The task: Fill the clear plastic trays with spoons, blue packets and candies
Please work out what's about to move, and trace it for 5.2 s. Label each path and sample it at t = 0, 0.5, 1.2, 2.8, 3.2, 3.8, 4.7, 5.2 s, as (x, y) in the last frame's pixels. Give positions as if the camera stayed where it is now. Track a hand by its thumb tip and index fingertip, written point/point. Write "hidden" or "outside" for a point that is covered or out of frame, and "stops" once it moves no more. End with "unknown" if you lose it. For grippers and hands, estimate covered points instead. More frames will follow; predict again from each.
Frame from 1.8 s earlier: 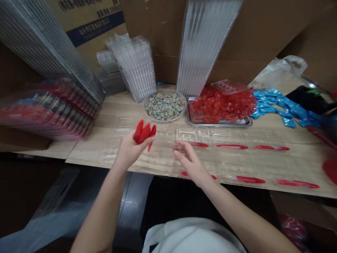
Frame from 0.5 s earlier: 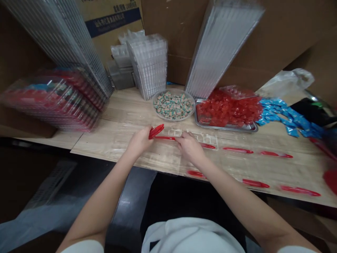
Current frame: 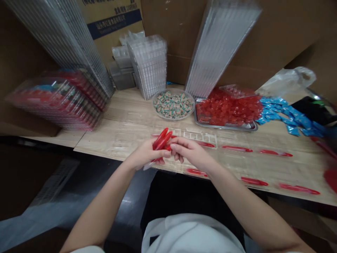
red plastic spoon: (165, 143) (169, 168) (155, 164) hidden hidden hidden hidden hidden
red plastic spoon: (160, 138) (115, 163) (123, 151) hidden hidden hidden hidden hidden
red plastic spoon: (163, 141) (121, 162) (119, 148) (149, 124) stops
left hand: (171, 152)/(170, 147) (124, 168)/(123, 166) (118, 152)/(122, 151) unknown
right hand: (172, 144)/(169, 145) (178, 172)/(175, 169) (167, 162)/(161, 158) outside outside unknown

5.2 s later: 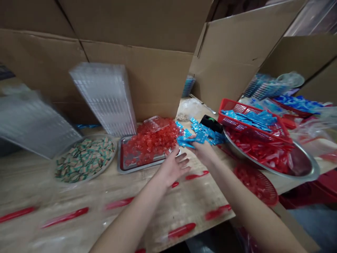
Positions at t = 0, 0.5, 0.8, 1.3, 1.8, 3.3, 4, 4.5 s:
blue packet: hidden hidden hidden hidden hidden (158, 192) (154, 173) (154, 173)
blue packet: hidden hidden hidden hidden hidden (158, 195) (165, 200) (164, 207)
blue packet: hidden hidden hidden hidden hidden (158, 194) (166, 200) (129, 182)
blue packet: hidden hidden hidden hidden hidden (158, 194) (166, 199) (92, 189)
blue packet: hidden hidden hidden hidden hidden (158, 197) (164, 202) (87, 193)
left hand: (178, 146)/(183, 151) (172, 163)/(171, 158) (168, 165)/(166, 161) (157, 170)/(156, 165) (180, 165)/(173, 161) (162, 203)/(158, 197) (162, 211)/(157, 203) (102, 196)/(106, 193)
right hand: (190, 142)/(187, 138) (173, 169)/(170, 151) (208, 159)/(204, 154) (195, 146)/(188, 135) (189, 160)/(184, 155) (175, 190)/(172, 179) (182, 182)/(179, 179) (130, 179)/(130, 175)

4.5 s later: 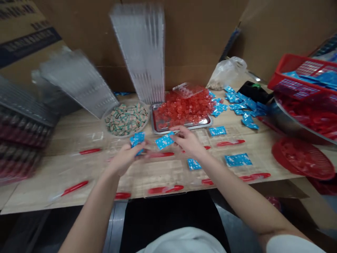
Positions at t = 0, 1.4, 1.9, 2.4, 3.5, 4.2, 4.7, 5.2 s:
blue packet: (165, 141) (154, 142) stops
blue packet: (138, 141) (159, 171) stops
blue packet: (138, 141) hidden (119, 145) stops
blue packet: hidden hidden hidden (250, 127) (133, 169) (117, 175) stops
blue packet: hidden (251, 117) (245, 135) (245, 135) (109, 176) (60, 183) (73, 171) (73, 171)
right hand: (169, 137)/(168, 134) (246, 121)/(253, 118) (249, 116)/(251, 120) (250, 129)/(256, 133) (128, 173)/(129, 171) (121, 172)/(119, 170) (237, 112)/(235, 113) unknown

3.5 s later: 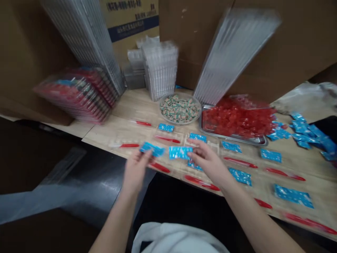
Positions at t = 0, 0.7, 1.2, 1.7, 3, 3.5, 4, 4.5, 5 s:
blue packet: (180, 153) (160, 151) stops
blue packet: (152, 149) (118, 137) (130, 131) stops
blue packet: hidden hidden (313, 141) hidden (140, 114) stops
green and beige wrapped candy: hidden hidden hidden hidden hidden hidden hidden (195, 108) (182, 105)
left hand: (150, 151)/(150, 151) (117, 132)/(115, 129) unknown
right hand: (187, 153)/(185, 152) (175, 150)/(172, 147) (311, 144)/(306, 145) unknown

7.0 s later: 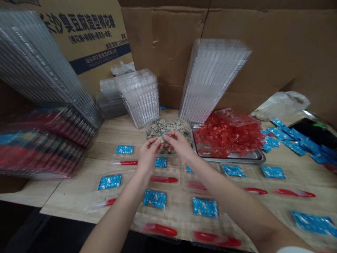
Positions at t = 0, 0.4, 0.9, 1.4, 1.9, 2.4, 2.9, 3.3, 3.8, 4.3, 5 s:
blue packet: (125, 150) (125, 150) (125, 150) (129, 150) (131, 148) (129, 150) (131, 150) (133, 150) (135, 148) hidden hidden
green and beige wrapped candy: (162, 139) (155, 133) (158, 141) (135, 146) (139, 148) (139, 148) (139, 148) (138, 147) (138, 146) hidden hidden
left hand: (161, 139)/(157, 138) (156, 135)/(153, 135) (157, 142)/(156, 142) (124, 155)/(124, 149) (129, 151)/(134, 146) (132, 148)/(134, 145) (128, 149)/(132, 146) (125, 152)/(131, 148) (128, 150)/(133, 145) (132, 149)/(137, 147) (131, 149)/(136, 147)
right hand: (167, 134)/(167, 133) (172, 128)/(171, 127) (158, 141)/(161, 140) (137, 145)/(136, 146) (145, 139)/(146, 141) (149, 138)/(148, 138) (150, 138)/(149, 136) (137, 147)/(138, 147) (139, 145)/(141, 143) (137, 144)/(137, 142) (138, 145)/(139, 145)

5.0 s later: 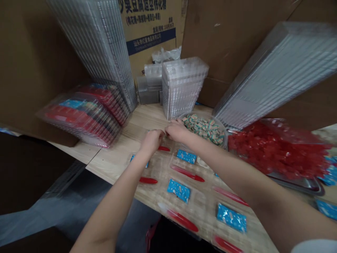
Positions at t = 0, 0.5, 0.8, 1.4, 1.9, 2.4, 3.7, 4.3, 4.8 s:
green and beige wrapped candy: hidden hidden hidden (196, 122) (216, 131) (207, 133) (198, 137) (197, 144) (158, 153)
left hand: (161, 137)/(165, 136) (169, 136)/(170, 136) (164, 134)/(168, 132) (177, 142)/(178, 139) (211, 132)/(208, 130) (205, 135)/(203, 134) (197, 136)/(194, 134) (195, 142)/(191, 141) (159, 155)/(157, 153)
right hand: (168, 135)/(168, 135) (197, 129)/(195, 130) (207, 133)/(204, 134) (196, 122)/(194, 125) (218, 130)/(217, 132) (210, 132)/(209, 133) (198, 136)/(201, 139) (200, 143)/(200, 145) (161, 154)/(159, 154)

